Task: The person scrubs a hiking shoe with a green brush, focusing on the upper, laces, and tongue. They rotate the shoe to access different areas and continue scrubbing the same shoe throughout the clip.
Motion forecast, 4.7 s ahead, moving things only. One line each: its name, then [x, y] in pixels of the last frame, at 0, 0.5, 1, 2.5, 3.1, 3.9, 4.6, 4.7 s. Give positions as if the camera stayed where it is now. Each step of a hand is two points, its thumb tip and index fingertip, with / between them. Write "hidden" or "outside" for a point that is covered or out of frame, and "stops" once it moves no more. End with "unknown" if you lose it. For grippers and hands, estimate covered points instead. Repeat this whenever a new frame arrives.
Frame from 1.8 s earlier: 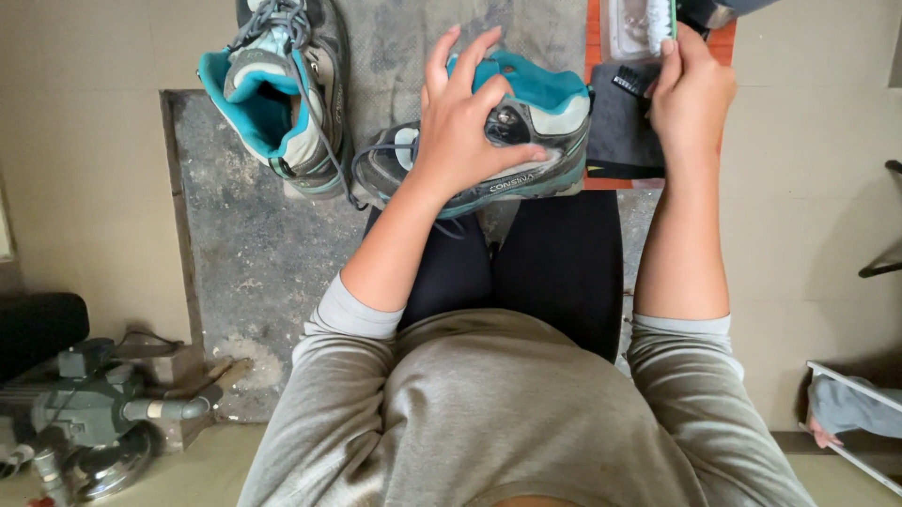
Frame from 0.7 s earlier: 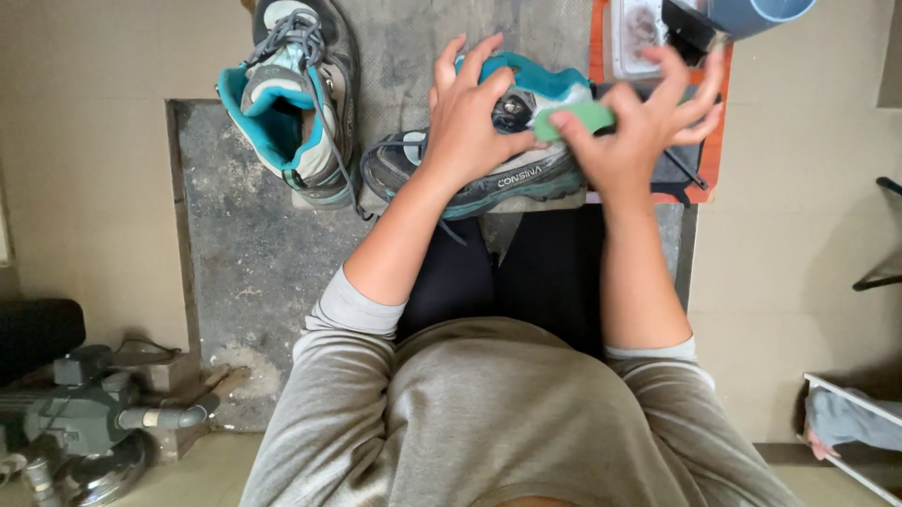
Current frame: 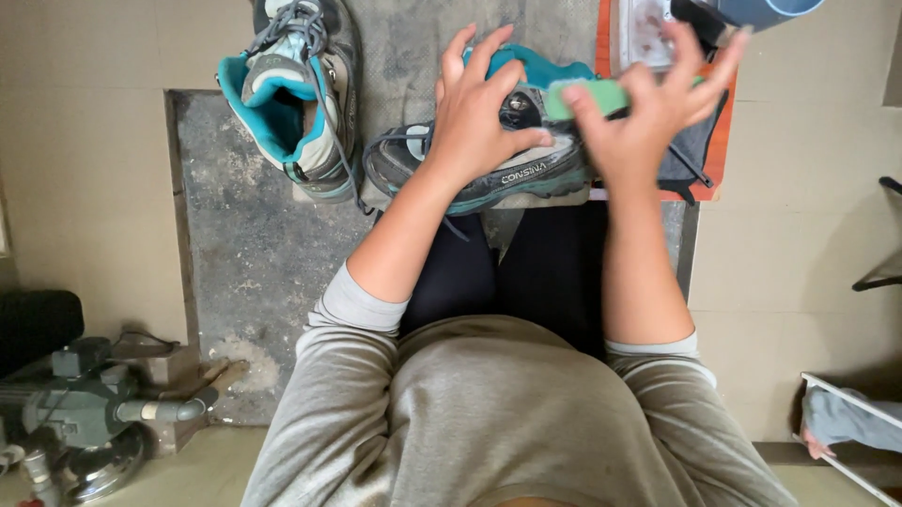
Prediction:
green scrub brush with white bristles: [613, 96] [628, 87] [658, 90] [606, 102] [621, 96] [612, 95] [643, 88] [630, 99]
right hand: [571, 85]/[619, 108] [571, 74]/[623, 99] [597, 76]/[648, 105] [573, 84]/[616, 103] [581, 77]/[623, 100] [576, 74]/[616, 102] [599, 84]/[640, 98] [596, 87]/[635, 98]

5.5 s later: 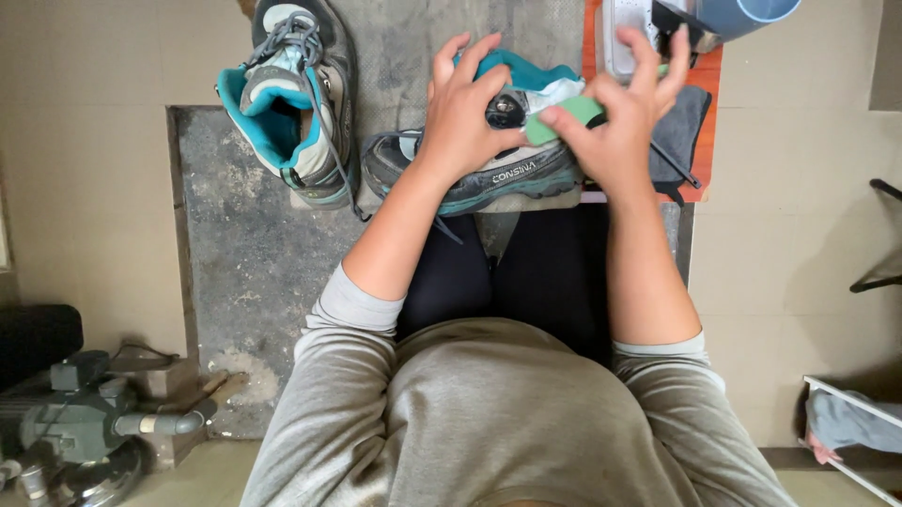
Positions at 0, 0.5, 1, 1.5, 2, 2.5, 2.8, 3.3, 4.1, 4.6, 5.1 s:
green scrub brush with white bristles: [586, 108] [593, 89] [630, 92] [604, 113] [593, 119] [582, 108] [580, 110] [586, 104] [554, 123] [568, 113] [573, 112]
left hand: [532, 137]/[502, 93] [534, 140]/[500, 93] [533, 139]/[501, 90] [531, 142]/[499, 95] [536, 153]/[497, 110] [537, 145]/[501, 101] [538, 151]/[509, 101] [534, 152]/[506, 108] stops
right hand: [552, 95]/[594, 104] [550, 79]/[592, 98] [587, 78]/[614, 103] [581, 102]/[611, 119] [573, 103]/[608, 116] [550, 92]/[587, 111] [550, 88]/[593, 106] [559, 80]/[599, 105] [539, 125]/[562, 80] [556, 125]/[561, 80] [563, 117]/[570, 73]

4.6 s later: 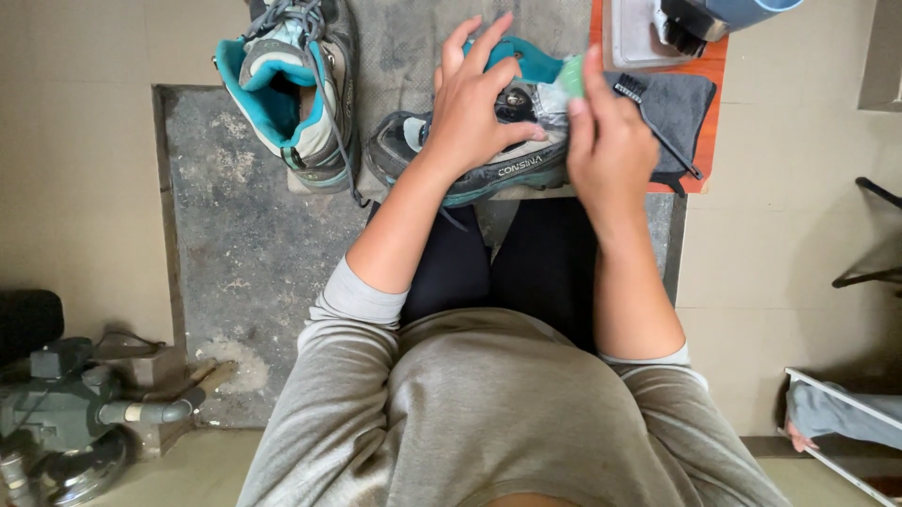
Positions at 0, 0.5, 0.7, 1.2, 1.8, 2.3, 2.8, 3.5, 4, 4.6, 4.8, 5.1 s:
grey and teal hiking shoe: [489, 131] [490, 130] [490, 126] [491, 127] [489, 126] [492, 129] [495, 128] [491, 113] [488, 109] [483, 114] stops
green scrub brush with white bristles: [584, 96] [588, 95] [577, 95] [567, 111] [589, 108] [568, 118] [647, 94] [650, 168] [635, 172] [628, 163] stops
left hand: [545, 136]/[513, 91] [546, 133]/[514, 86] [546, 130]/[514, 83] [547, 129]/[516, 76] [546, 130]/[513, 79] [546, 134]/[514, 83] [548, 143]/[511, 107] [572, 100]/[533, 116] [551, 139]/[609, 4] [564, 119]/[564, 56] [564, 117]/[553, 66] [575, 118]/[545, 74]
right hand: [570, 109]/[578, 61] [578, 100]/[588, 54] [570, 105]/[580, 58] [569, 110]/[579, 63] [584, 107]/[593, 63] [572, 117]/[575, 78] [645, 103]/[656, 67] [625, 161]/[629, 142] [612, 164]/[614, 154] [604, 155]/[604, 149] stops

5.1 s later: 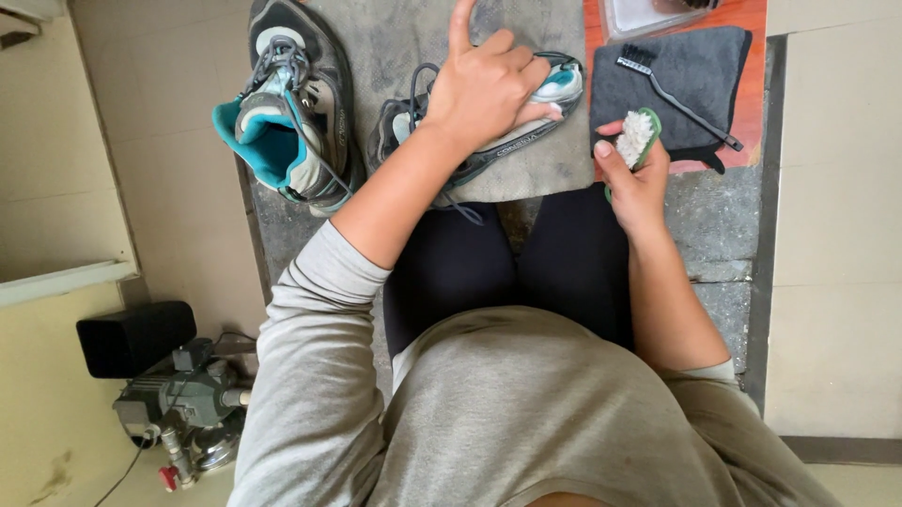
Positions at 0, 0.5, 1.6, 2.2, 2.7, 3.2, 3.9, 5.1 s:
green scrub brush with white bristles: [634, 146] [640, 149] [651, 156] [670, 160] [672, 161] [741, 156] [737, 163] [699, 120]
left hand: [566, 112]/[524, 73] [585, 87]/[529, 81] [600, 39]/[546, 59] [588, 47]/[558, 57] [637, 61]/outside [636, 199]/[656, 61] [620, 155]/[627, 87] [536, 125]/[483, 44]
right hand: [601, 140]/[603, 134] [605, 141]/[608, 137] [616, 147]/[619, 143] [636, 149]/[636, 146] [638, 152]/[640, 147] [704, 149]/[744, 104] [702, 152]/[736, 111] [668, 115]/[694, 77]

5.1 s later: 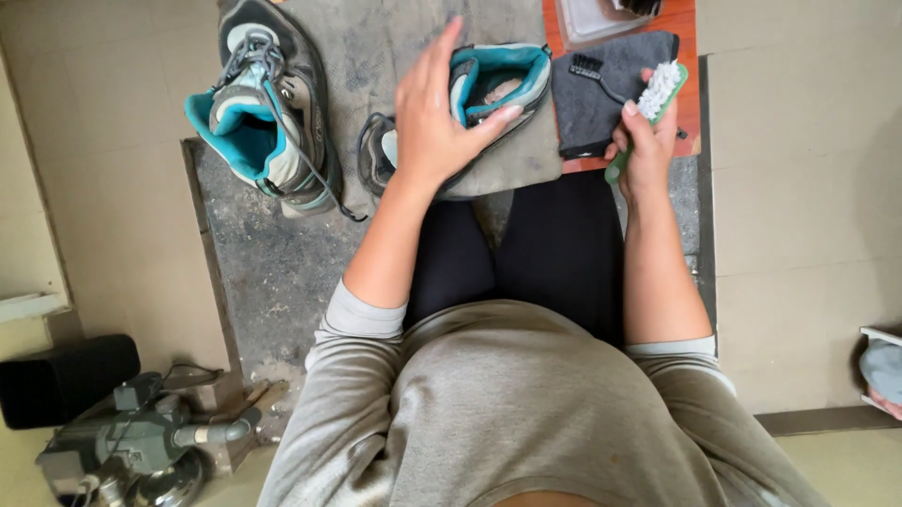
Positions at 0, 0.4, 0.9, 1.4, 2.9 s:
grey and teal hiking shoe: [451, 120] [450, 119] [446, 126] [447, 126] [467, 158]
green scrub brush with white bristles: [651, 110] [646, 113] [642, 116] [642, 116] [577, 139]
left hand: [512, 110]/[461, 32] [504, 110]/[454, 40] [493, 111]/[458, 58] [494, 112]/[455, 58] [548, 184]/[525, 145]
right hand: [625, 106]/[643, 73] [618, 109]/[625, 86] [614, 112]/[619, 89] [623, 108]/[621, 89] [570, 139]/[574, 120]

